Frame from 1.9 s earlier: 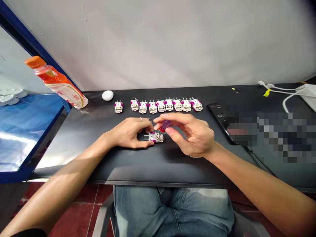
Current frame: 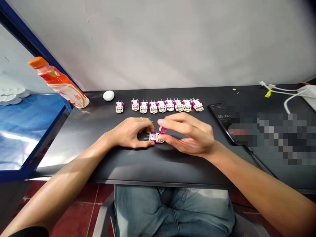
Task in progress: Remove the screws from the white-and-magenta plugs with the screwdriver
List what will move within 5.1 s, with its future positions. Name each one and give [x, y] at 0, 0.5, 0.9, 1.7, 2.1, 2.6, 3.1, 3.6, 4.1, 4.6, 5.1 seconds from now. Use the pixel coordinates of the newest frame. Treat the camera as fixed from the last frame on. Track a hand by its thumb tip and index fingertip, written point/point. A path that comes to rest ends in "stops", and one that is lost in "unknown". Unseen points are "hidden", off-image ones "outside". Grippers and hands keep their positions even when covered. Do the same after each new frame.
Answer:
purple and red screwdriver: [163, 130] [163, 128] [164, 129] [169, 119] [169, 123] [166, 126] [168, 122] [165, 129] [166, 125] stops
right hand: [160, 136]/[158, 120] [162, 131]/[156, 119] [165, 130]/[155, 120] [168, 124]/[161, 108] [167, 128]/[164, 115] [163, 130]/[160, 118] [165, 128]/[161, 113] [166, 130]/[158, 125] [166, 128]/[162, 117] [166, 129]/[159, 116] [163, 130]/[162, 115]

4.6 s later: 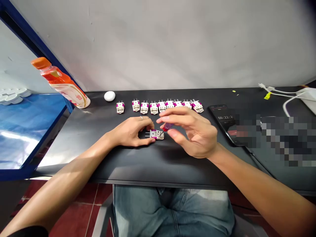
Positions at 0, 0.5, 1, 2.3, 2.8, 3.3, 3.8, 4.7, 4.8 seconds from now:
right hand: [166, 129]/[161, 117] [164, 131]/[164, 116] [167, 128]/[161, 112] [169, 126]/[166, 114] [167, 127]/[164, 114] [167, 129]/[164, 115] [168, 128]/[163, 112] [165, 131]/[163, 123] [169, 128]/[164, 116]

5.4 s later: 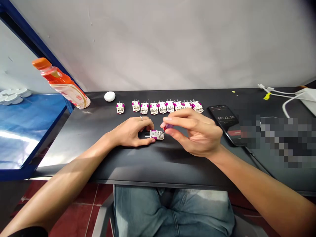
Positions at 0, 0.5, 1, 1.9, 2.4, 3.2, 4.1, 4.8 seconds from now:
purple and red screwdriver: [167, 126] [167, 125] [166, 127] [172, 122] [173, 119] stops
white-and-magenta plug: [157, 135] [156, 135] [157, 134] [157, 134] [158, 136] [131, 129] [128, 114] [127, 107]
left hand: [155, 141]/[151, 133] [155, 140]/[151, 133] [155, 140]/[151, 133] [157, 141]/[157, 131] [148, 122]/[150, 122] [136, 134]/[138, 121] [129, 118]/[127, 112] [127, 110]/[130, 105]
right hand: [165, 130]/[161, 121] [169, 128]/[162, 115] [165, 130]/[159, 121] [171, 127]/[169, 116] [173, 124]/[175, 112] [177, 120]/[166, 114] [175, 122]/[165, 116] [174, 122]/[164, 116]

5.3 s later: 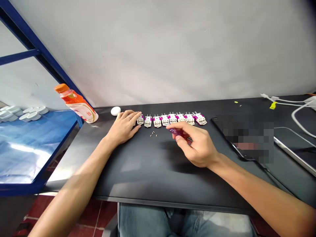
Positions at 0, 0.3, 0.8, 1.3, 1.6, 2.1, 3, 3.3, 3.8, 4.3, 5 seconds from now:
purple and red screwdriver: [176, 132] [174, 132] [175, 133] [170, 138] [169, 139] [171, 139] [168, 140] [168, 141] [170, 137] [169, 142] hidden
white-and-magenta plug: [140, 120] [140, 119] [155, 154] [160, 153] [162, 155] stops
left hand: [139, 124]/[141, 113] [140, 124]/[142, 112] [160, 168]/[157, 145] [159, 158]/[155, 149] [162, 160]/[157, 150] stops
right hand: [176, 135]/[166, 131] [174, 135]/[166, 130] [169, 139]/[175, 121] [166, 142]/[165, 129] [162, 143]/[163, 129] [168, 145]/[160, 134] [167, 142]/[163, 135] [167, 144]/[162, 136] [170, 141]/[162, 130] [169, 145]/[164, 138] [166, 153]/[158, 145]

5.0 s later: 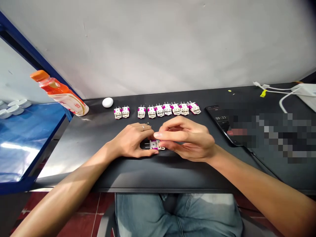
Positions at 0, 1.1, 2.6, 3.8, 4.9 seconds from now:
right hand: [161, 143]/[153, 135] [163, 135]/[157, 130] [165, 133]/[156, 125] [163, 134]/[156, 125] [165, 133]/[156, 121]

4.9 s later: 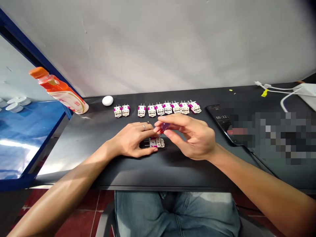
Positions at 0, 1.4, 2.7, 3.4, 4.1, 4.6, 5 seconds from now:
purple and red screwdriver: [163, 128] [164, 129] [164, 131] [165, 129] [170, 126] [176, 121] [173, 124]
left hand: [158, 149]/[158, 138] [157, 148]/[157, 139] [157, 148]/[157, 139] [157, 148]/[157, 138] [158, 147]/[159, 138] [148, 125]/[150, 124] [152, 136]/[150, 132]
right hand: [165, 131]/[156, 119] [164, 131]/[156, 124] [164, 132]/[156, 126] [163, 132]/[156, 120] [174, 129]/[166, 119] [180, 124]/[176, 113] [170, 131]/[167, 118]

